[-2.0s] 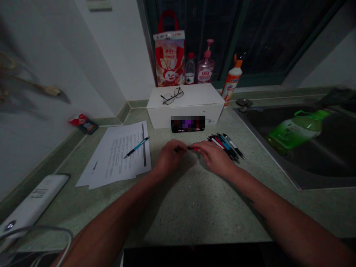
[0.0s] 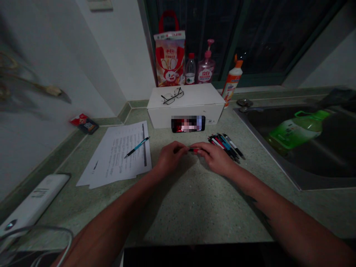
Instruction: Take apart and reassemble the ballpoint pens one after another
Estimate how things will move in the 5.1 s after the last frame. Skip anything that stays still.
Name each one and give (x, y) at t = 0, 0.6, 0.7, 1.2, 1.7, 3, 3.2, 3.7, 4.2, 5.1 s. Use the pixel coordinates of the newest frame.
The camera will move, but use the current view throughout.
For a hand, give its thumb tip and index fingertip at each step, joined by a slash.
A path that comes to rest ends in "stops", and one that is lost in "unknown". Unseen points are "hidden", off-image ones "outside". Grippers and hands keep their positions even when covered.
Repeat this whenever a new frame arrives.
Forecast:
red ballpoint pen: (195, 150) (195, 151) (195, 151) (195, 150) (196, 144) (197, 147) (215, 144) (212, 144) (212, 144) hidden
blue ballpoint pen (barrel): (139, 145) (139, 145) (139, 145) (139, 145) (139, 145) (139, 145) (139, 145) (139, 145) (157, 146) (193, 146)
black pen grip section: (130, 154) (130, 154) (130, 154) (130, 154) (130, 154) (130, 154) (130, 154) (130, 154) (127, 154) (182, 146)
left hand: (186, 150)/(186, 150) (187, 152)/(188, 151) (187, 152)/(188, 150) (186, 152)/(187, 151) (187, 152)/(186, 150) (191, 158)/(190, 156) (190, 154)/(189, 152) (170, 140)/(171, 138) (146, 141)/(146, 140) (182, 148)/(184, 145)
right hand: (197, 151)/(189, 149) (196, 152)/(189, 149) (197, 151)/(189, 149) (196, 151)/(189, 149) (203, 138)/(204, 135) (202, 139)/(204, 124) (212, 132)/(212, 123) (210, 146)/(208, 138) (210, 144)/(208, 141) (201, 147)/(196, 144)

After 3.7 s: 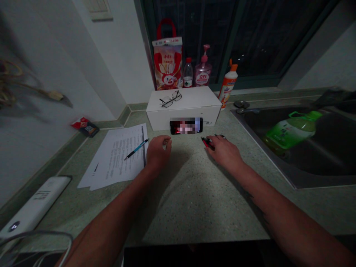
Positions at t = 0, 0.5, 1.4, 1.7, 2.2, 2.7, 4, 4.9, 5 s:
blue ballpoint pen (barrel): (139, 148) (156, 147) (190, 147) (192, 148) (194, 151) (195, 149) (202, 142) (192, 153) (192, 153)
black pen grip section: (130, 156) (127, 156) (179, 147) (179, 148) (178, 150) (178, 149) (176, 150) (173, 149) (173, 149)
left hand: (168, 142)/(170, 139) (146, 143)/(145, 142) (180, 149)/(183, 147) (180, 147)/(182, 155) (184, 150)/(183, 152) (184, 150)/(182, 150) (179, 150)/(181, 151) (177, 148)/(178, 149) (177, 148)/(178, 149)
right hand: (207, 146)/(206, 139) (208, 145)/(206, 142) (198, 148)/(194, 146) (198, 148)/(193, 147) (195, 152)/(192, 152) (196, 151)/(194, 150) (205, 142)/(201, 142) (194, 154)/(191, 152) (193, 155)/(190, 153)

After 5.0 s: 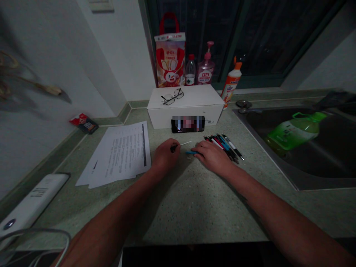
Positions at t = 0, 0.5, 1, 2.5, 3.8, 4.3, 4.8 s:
black pen grip section: (175, 148) (181, 151) (179, 150) (191, 148) (200, 150) (194, 157) (195, 151)
thin white ink refill: (185, 144) (193, 149) (194, 148) (194, 160) stops
left hand: (178, 147)/(179, 148) (186, 152)/(187, 152) (184, 150)/(186, 150) (185, 148)/(186, 148) (179, 148)/(180, 149) (181, 150)/(182, 151) (187, 152)/(187, 152)
right hand: (195, 155)/(191, 152) (197, 150)/(192, 151) (198, 150)/(193, 148) (198, 148)/(197, 154) (197, 153)/(196, 152) (196, 159)/(194, 157) (197, 153)/(195, 152)

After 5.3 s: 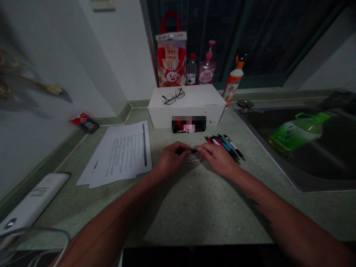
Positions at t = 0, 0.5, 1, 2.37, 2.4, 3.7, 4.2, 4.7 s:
black pen grip section: (194, 151) (196, 150) (195, 151) (200, 166) stops
left hand: (188, 152)/(189, 151) (188, 151)/(189, 151) (188, 151)/(188, 151) (184, 157)/(186, 160) (185, 158)/(186, 161) (185, 153)/(185, 155) (184, 151)/(186, 153) (189, 155)/(190, 151)
right hand: (197, 149)/(196, 155) (195, 153)/(195, 150) (195, 154)/(194, 150) (200, 156)/(200, 159) (200, 156)/(200, 159) (202, 153)/(199, 152) (198, 155)/(196, 153) (199, 151)/(195, 148)

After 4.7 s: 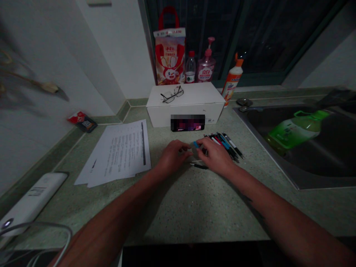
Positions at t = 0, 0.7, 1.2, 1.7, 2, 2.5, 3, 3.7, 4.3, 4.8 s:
blue ballpoint pen (barrel): (196, 146) (202, 139) (202, 140) (202, 141) (202, 142) (202, 143) (196, 148) (201, 141) (200, 141) (196, 146)
black pen grip section: (201, 166) (201, 166) (201, 166) (201, 166) (201, 166) (201, 166) (201, 166) (184, 142) (179, 139) (179, 146)
thin white ink refill: (195, 161) (197, 160) (196, 159) (188, 143) (188, 144) (188, 144) (188, 148) (192, 137) (191, 140) hidden
left hand: (188, 153)/(189, 150) (186, 154)/(186, 154) (185, 154)/(185, 156) (175, 144)/(177, 147) (175, 145)/(177, 147) (174, 144)/(176, 147) (181, 147)/(183, 148) (180, 144)/(183, 143) (174, 140)/(178, 139) (182, 146)/(186, 146)
right hand: (198, 150)/(195, 146) (204, 143)/(201, 140) (205, 143)/(200, 141) (208, 143)/(201, 141) (207, 144)/(200, 142) (208, 144)/(200, 143) (201, 149)/(192, 147) (206, 145)/(195, 138) (207, 145)/(194, 139) (200, 148)/(191, 146)

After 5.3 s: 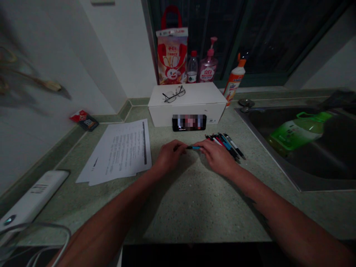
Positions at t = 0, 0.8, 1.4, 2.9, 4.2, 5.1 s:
blue ballpoint pen (barrel): (196, 148) (196, 147) (196, 148) (229, 128) hidden hidden
bunch of ballpoint pens: (227, 145) (227, 145) (227, 145) (227, 145) (226, 142) (199, 141)
left hand: (185, 146)/(186, 149) (186, 147)/(184, 146) (186, 148)/(186, 149) (193, 155)/(193, 151) (194, 158)/(194, 156) (207, 159)/(201, 143)
right hand: (202, 149)/(192, 148) (201, 148)/(192, 147) (200, 149)/(192, 148) (224, 131)/(225, 122) (223, 147)/(221, 144) (185, 157)/(185, 149)

